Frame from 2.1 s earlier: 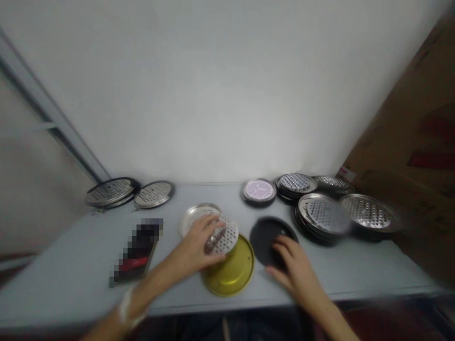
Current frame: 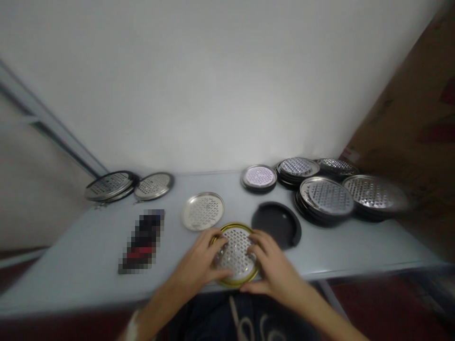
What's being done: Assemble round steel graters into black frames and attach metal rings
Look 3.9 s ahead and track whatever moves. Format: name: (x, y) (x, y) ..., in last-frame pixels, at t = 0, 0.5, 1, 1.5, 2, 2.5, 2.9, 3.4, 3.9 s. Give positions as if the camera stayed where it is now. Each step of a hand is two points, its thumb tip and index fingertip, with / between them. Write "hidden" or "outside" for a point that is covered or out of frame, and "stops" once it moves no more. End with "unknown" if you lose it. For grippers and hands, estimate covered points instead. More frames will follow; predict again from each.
left hand: (227, 273)/(229, 243) (227, 263)/(230, 245) (228, 266)/(230, 248) (230, 267)/(230, 251) (231, 266)/(230, 250) (231, 261)/(230, 248) (226, 258)/(231, 247) (211, 232)/(213, 227) (200, 220)/(201, 218)
right hand: (241, 294)/(246, 253) (241, 294)/(246, 248) (241, 292)/(246, 245) (241, 290)/(245, 243) (241, 290)/(245, 243) (245, 283)/(249, 237) (244, 283)/(248, 247) stops

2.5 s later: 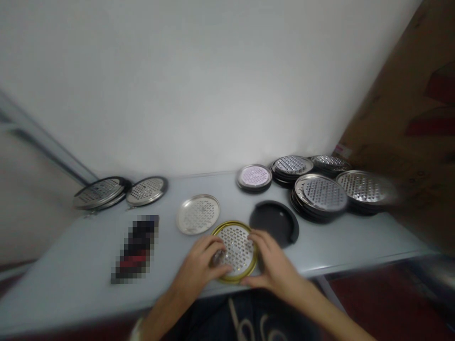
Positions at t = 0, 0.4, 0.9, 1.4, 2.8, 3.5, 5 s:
perforated steel lid: (198, 214) (198, 214) (198, 214) (201, 214) (186, 196) (210, 218) (222, 246)
gold round dish: (234, 252) (234, 252) (232, 251) (232, 251) (232, 251) (222, 254) (222, 271)
left hand: (228, 264)/(226, 251) (223, 261)/(228, 250) (207, 236)/(209, 231) (195, 224)/(196, 222) (169, 207)/(172, 204) (194, 224)/(190, 218) (204, 281)/(208, 259)
right hand: (243, 285)/(245, 238) (242, 285)/(245, 248) (241, 288)/(245, 250) (240, 288)/(245, 248) (235, 290)/(239, 243) (234, 267)/(243, 225) (237, 279)/(233, 241)

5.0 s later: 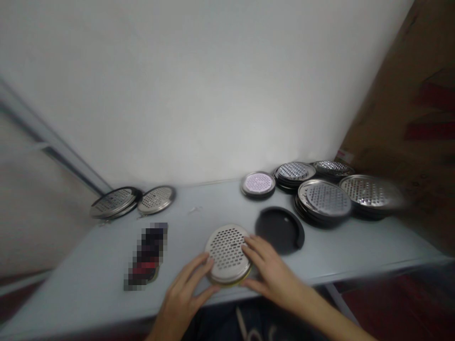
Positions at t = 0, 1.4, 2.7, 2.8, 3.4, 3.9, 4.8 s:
perforated steel lid: (229, 252) (228, 253) (238, 254) (238, 255) (238, 266) hidden hidden
black round frame: (279, 230) (268, 251) (249, 255) (249, 256) (252, 260) (238, 231) (238, 231)
small metal ring: (194, 209) (194, 209) hidden hidden (194, 213) (205, 219) (202, 206)
left hand: (212, 287)/(216, 265) (223, 287)/(218, 238) (200, 219)/(202, 213) (195, 211)/(196, 207) (193, 214)/(194, 213) (207, 216)/(206, 217) (201, 207)/(201, 203)
right hand: (245, 285)/(240, 247) (274, 254)/(274, 239) (255, 290)/(253, 243) (257, 297)/(252, 248) (267, 265)/(259, 246) (229, 210)/(229, 209) (240, 198)/(238, 202)

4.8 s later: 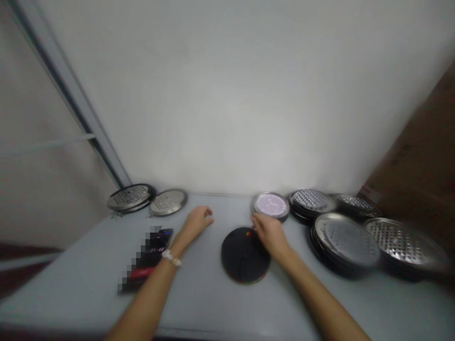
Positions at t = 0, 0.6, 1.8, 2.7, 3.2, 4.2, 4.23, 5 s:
small metal ring: (211, 218) (240, 222) (244, 226) stops
left hand: (210, 218)/(211, 214) (237, 221)/(238, 219) (249, 225)/(242, 223) (247, 225)/(234, 226) (246, 227)/(245, 224) stops
right hand: (253, 219)/(249, 222) (244, 223)/(245, 236) (251, 230)/(246, 233) (251, 235)/(243, 232) (252, 231)/(245, 228) (250, 230)/(244, 233) (251, 230)/(245, 233) (254, 234)/(246, 233)

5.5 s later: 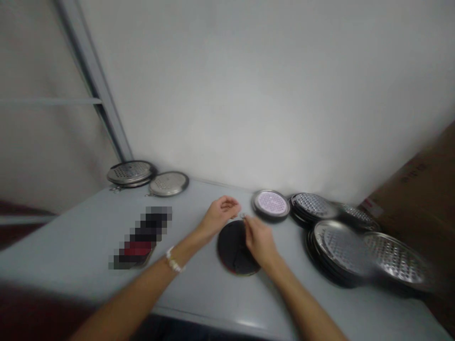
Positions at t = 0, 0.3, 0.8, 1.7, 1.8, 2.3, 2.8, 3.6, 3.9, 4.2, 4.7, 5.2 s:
perforated steel lid: hidden hidden hidden hidden hidden hidden (222, 214) (166, 178) stops
black round frame: (240, 247) (241, 249) (243, 244) (242, 245) (242, 243) (247, 246) (230, 213) (174, 180) stops
small metal ring: (243, 217) (241, 232) (238, 264) (238, 267) (238, 265) (249, 271) hidden hidden hidden hidden hidden hidden
lilac perforated disc: (271, 203) (271, 203) (271, 203) (271, 203) (271, 203) (271, 203) (271, 203) (271, 203) (271, 203) (273, 201) (271, 206) (262, 255)
perforated steel lid: (271, 204) (271, 204) (271, 204) (271, 204) (271, 204) (271, 204) (271, 204) (271, 204) (271, 204) (272, 202) (270, 207) (260, 257)
black round frame: (272, 217) (272, 217) (272, 217) (272, 217) (272, 217) (272, 217) (272, 217) (272, 217) (272, 217) (272, 213) (270, 216) (272, 287)
left hand: (243, 208)/(238, 206) (247, 228)/(251, 230) (232, 262)/(237, 267) (233, 265)/(235, 274) (234, 267)/(236, 274) (243, 284)/(252, 265) (210, 218)/(208, 209) (161, 182)/(145, 175) (170, 176)/(159, 167) (204, 193)/(202, 183) (220, 209)/(222, 204) (241, 237)/(243, 232)
right hand: (246, 224)/(240, 221) (246, 233)/(250, 214) (244, 265)/(235, 266) (244, 270)/(238, 281) (245, 271)/(238, 280) (257, 273)/(248, 275) (255, 282)/(244, 267) (275, 259)/(270, 244) (271, 232)/(268, 218) (260, 219)/(262, 212) (265, 224)/(261, 217) (277, 306)/(266, 289)

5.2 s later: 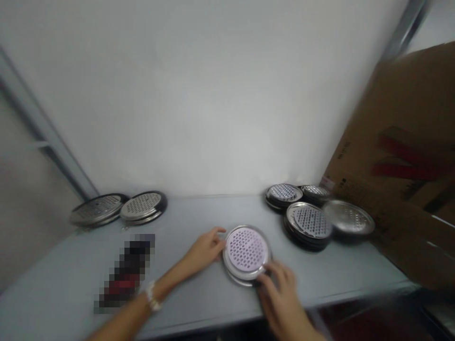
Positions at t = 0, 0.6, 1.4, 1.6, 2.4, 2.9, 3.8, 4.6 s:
lilac perforated disc: (247, 249) (203, 235) (191, 231) (194, 229) (219, 258) (223, 263) stops
perforated steel lid: (246, 252) (202, 238) (192, 233) (192, 233) (192, 233) (192, 233) (195, 232) (202, 214)
silver round dish: (243, 276) (242, 256) (219, 263) (220, 263) (225, 264) (224, 266) stops
black round frame: (259, 273) (256, 257) (258, 232) (257, 227) stops
left hand: (225, 240)/(228, 235) (188, 227)/(189, 230) (203, 253)/(203, 254) (199, 238)/(196, 221) (217, 285)/(225, 246) (218, 282)/(226, 253) (196, 250)/(195, 249) (186, 228)/(193, 238)
right hand: (267, 288)/(255, 277) (259, 289)/(253, 273) (266, 247)/(267, 236) (251, 254)/(249, 239) (249, 266)/(240, 260) (243, 272)/(240, 263) (241, 273)/(240, 266) (242, 272)/(240, 267)

